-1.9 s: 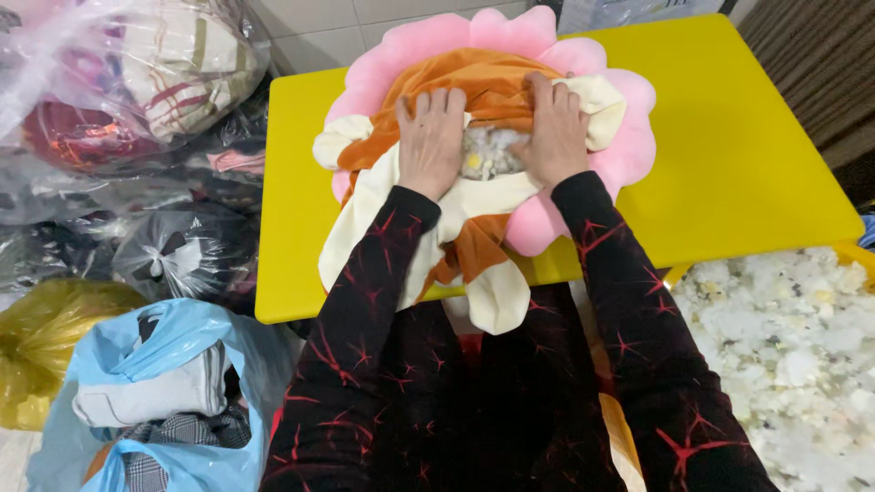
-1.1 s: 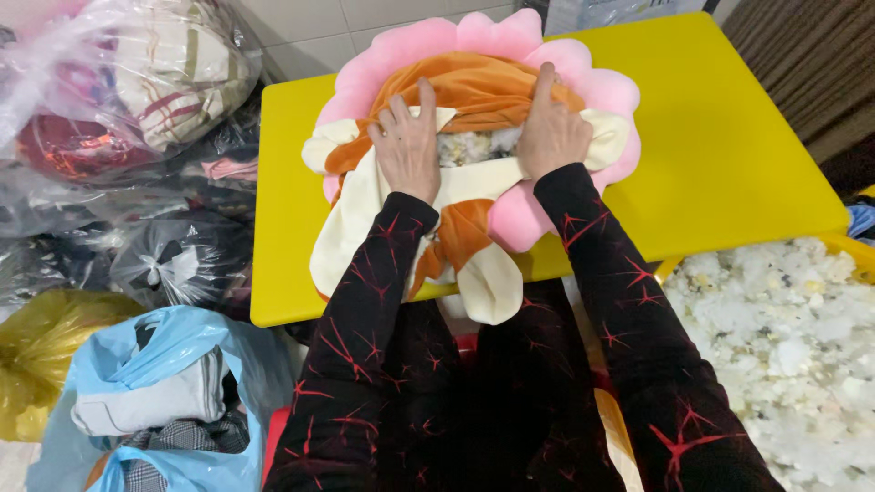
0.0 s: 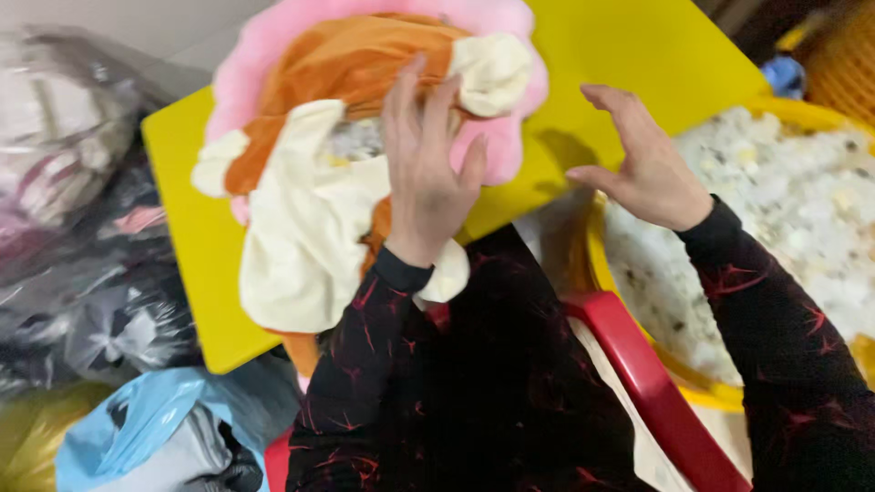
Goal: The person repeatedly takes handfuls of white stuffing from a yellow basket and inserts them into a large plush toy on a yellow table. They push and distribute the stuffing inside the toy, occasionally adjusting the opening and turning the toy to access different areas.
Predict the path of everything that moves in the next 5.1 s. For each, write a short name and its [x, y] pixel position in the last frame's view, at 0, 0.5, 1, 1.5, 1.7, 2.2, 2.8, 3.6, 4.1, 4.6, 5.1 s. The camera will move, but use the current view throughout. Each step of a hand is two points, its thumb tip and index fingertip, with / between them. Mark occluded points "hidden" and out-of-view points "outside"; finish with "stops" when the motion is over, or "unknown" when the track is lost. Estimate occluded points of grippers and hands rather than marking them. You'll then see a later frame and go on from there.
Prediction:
orange plush lion with pink mane: [358, 137] [358, 137] [358, 137] [358, 137] [358, 137] [358, 137] [347, 130] [351, 124] [342, 125] stops
handful of white stuffing: hidden hidden [674, 249] [698, 267] [704, 256] [566, 176] [350, 136] [345, 123] stops
left hand: [478, 148]/[457, 91] [657, 257]/[665, 232] [653, 256]/[654, 216] [697, 251]/[706, 244] [683, 249]/[691, 235] [552, 197]/[554, 164] [332, 148]/[328, 144] [296, 99]/[276, 24] [300, 127]/[279, 48] [373, 190]/[360, 182] [429, 156]/[425, 134]
right hand: [576, 173]/[589, 101] [640, 307]/[666, 256] [685, 266]/[685, 246] [700, 281]/[722, 234] [717, 283]/[751, 226] [583, 200]/[584, 170] [370, 153]/[359, 123] [381, 76]/[353, 27] [391, 132]/[361, 35] [388, 85]/[389, 2] [586, 104]/[602, 36]

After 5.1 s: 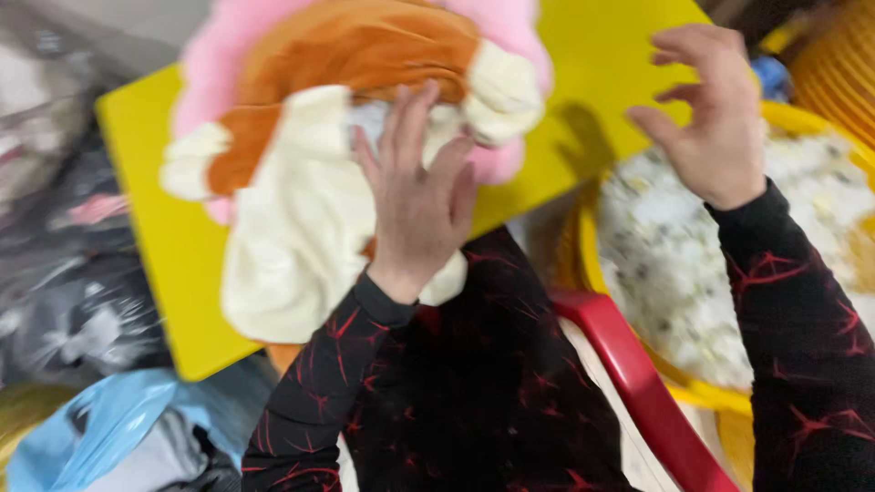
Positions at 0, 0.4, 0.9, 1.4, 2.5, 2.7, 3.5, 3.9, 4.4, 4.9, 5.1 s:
handful of white stuffing: hidden hidden hidden hidden [719, 295] [714, 298] [519, 158] [367, 118] [385, 117] [403, 122] [391, 121]
left hand: [471, 178]/[468, 156] [682, 256]/[691, 243] [658, 267]/[660, 251] [672, 277]/[671, 252] [702, 288]/[711, 258] [719, 271]/[689, 244] [514, 203]/[515, 150] [383, 179]/[378, 127] [379, 137]/[372, 137] [392, 166]/[390, 132] [372, 148]/[352, 99]
right hand: [634, 126]/[661, 58] [741, 274]/[756, 248] [676, 287]/[674, 277] [671, 315]/[672, 291] [738, 315]/[754, 254] [742, 304]/[742, 264] [603, 193]/[614, 130] [393, 143]/[380, 110] [411, 128]/[403, 120] [430, 138]/[420, 41] [422, 129]/[411, 30]

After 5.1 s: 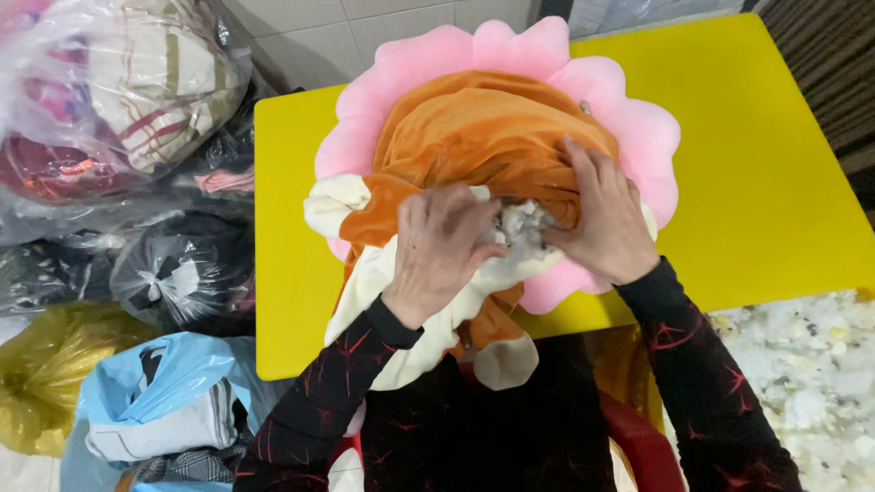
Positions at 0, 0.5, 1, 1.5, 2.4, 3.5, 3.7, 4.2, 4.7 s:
orange plush lion with pink mane: [489, 191] [483, 198] [485, 196] [485, 193] [484, 198] [468, 88] [481, 142] [499, 151] [522, 139]
left hand: [494, 251]/[493, 207] [465, 170]/[467, 164] [468, 181]/[467, 152] [496, 206]/[458, 174] [435, 247]/[411, 202] outside [337, 77]/[325, 67] [399, 146]/[406, 132] [421, 89]/[427, 65]
right hand: [546, 233]/[573, 138] [583, 239]/[626, 128] [497, 206]/[497, 126] [536, 239]/[529, 135] [578, 245]/[586, 168] outside [595, 97]/[611, 98] [618, 119]/[616, 108] [673, 85]/[677, 81]

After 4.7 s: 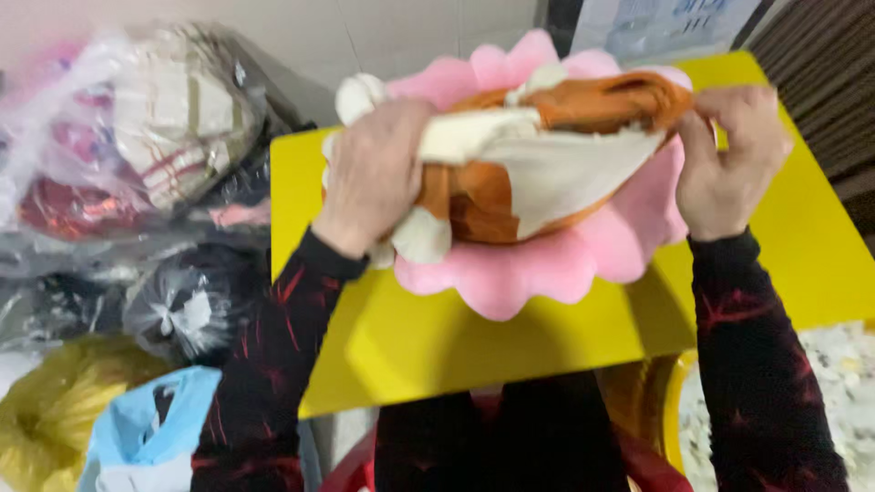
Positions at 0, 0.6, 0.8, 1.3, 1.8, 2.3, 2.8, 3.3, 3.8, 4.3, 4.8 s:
orange plush lion with pink mane: [526, 167] [522, 172] [518, 185] [516, 178] [517, 199] [524, 178] [517, 189] [524, 202] [527, 189] [517, 200] [521, 203]
left hand: [434, 123]/[440, 102] [413, 144]/[428, 117] [456, 199]/[434, 143] [443, 158]/[443, 140] [432, 197]/[441, 172] [465, 197]/[447, 175] [450, 202]/[450, 180] [490, 250]/[472, 201] [484, 179]/[445, 161] [501, 225]/[482, 212] [499, 243]/[480, 215]
right hand: [667, 118]/[671, 114] [628, 150]/[634, 149] [648, 143]/[648, 140] [589, 198]/[599, 193] [585, 212]/[590, 197] [602, 193]/[610, 179] [588, 186]/[611, 179] [590, 245]/[579, 181] [619, 155]/[677, 102] [665, 156]/[687, 82] [608, 217]/[607, 181]

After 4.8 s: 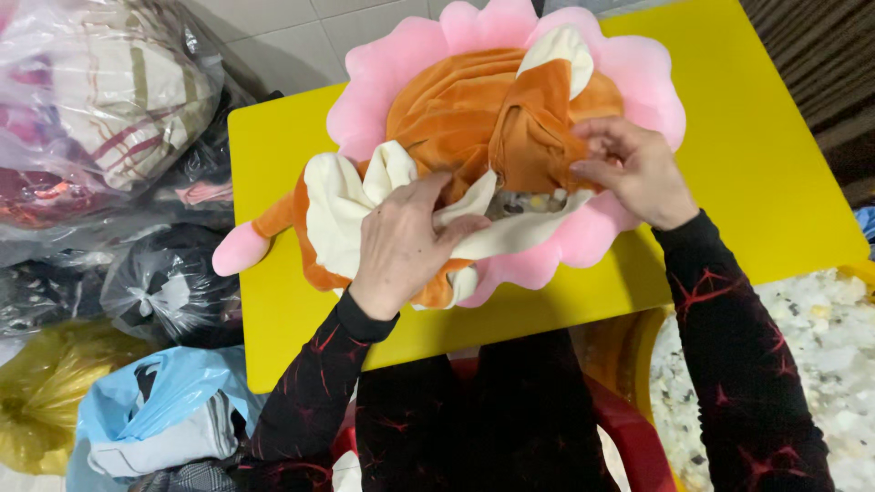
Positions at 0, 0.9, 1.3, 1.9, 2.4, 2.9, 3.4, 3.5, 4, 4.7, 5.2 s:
orange plush lion with pink mane: [489, 167] [488, 164] [480, 168] [487, 142] [465, 132] [456, 90] [462, 146] [457, 148] [454, 161] [457, 162] [464, 135]
left hand: [466, 212]/[445, 183] [467, 257]/[465, 225] [450, 239]/[467, 201] [366, 60]/[370, 23] [399, 98]/[407, 89] [372, 53]/[359, 17] [432, 246]/[443, 225] [429, 237]/[439, 204] [426, 237]/[423, 230] [369, 166]/[355, 163] [404, 127]/[378, 92]
right hand: [582, 175]/[580, 137] [595, 215]/[588, 185] [561, 261]/[570, 205] [568, 117]/[582, 67] [527, 95]/[516, 74] [563, 61]/[563, 34] [556, 224]/[534, 197] [548, 219]/[534, 184] [533, 193]/[529, 169] [554, 154]/[570, 148] [544, 124]/[574, 107]

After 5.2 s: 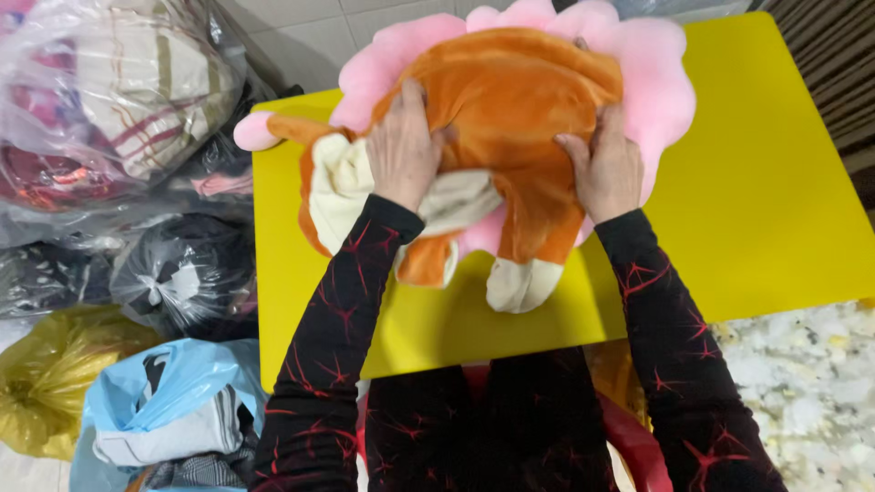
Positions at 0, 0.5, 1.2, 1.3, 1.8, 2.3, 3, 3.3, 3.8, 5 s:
orange plush lion with pink mane: [495, 144] [491, 163] [484, 159] [486, 164] [482, 157] [475, 145] [529, 180] [529, 180] [529, 180] [481, 160]
small handful of white stuffing: hidden hidden hidden hidden hidden hidden hidden hidden outside [513, 184]
left hand: [438, 132]/[415, 97] [441, 275]/[438, 266] [432, 155]/[410, 149] [429, 157]/[406, 148] [479, 192]/[477, 135] [430, 151]/[445, 95] [825, 432]/[850, 411] [833, 475]/[850, 458] outside/[852, 447] [493, 210]/[493, 172]
right hand: [578, 137]/[610, 122] [570, 252]/[570, 241] [551, 115]/[565, 94] [565, 118]/[580, 95] [559, 213]/[566, 150] [615, 284]/[624, 239] outside [816, 466]/[871, 449] outside [520, 208]/[554, 157]

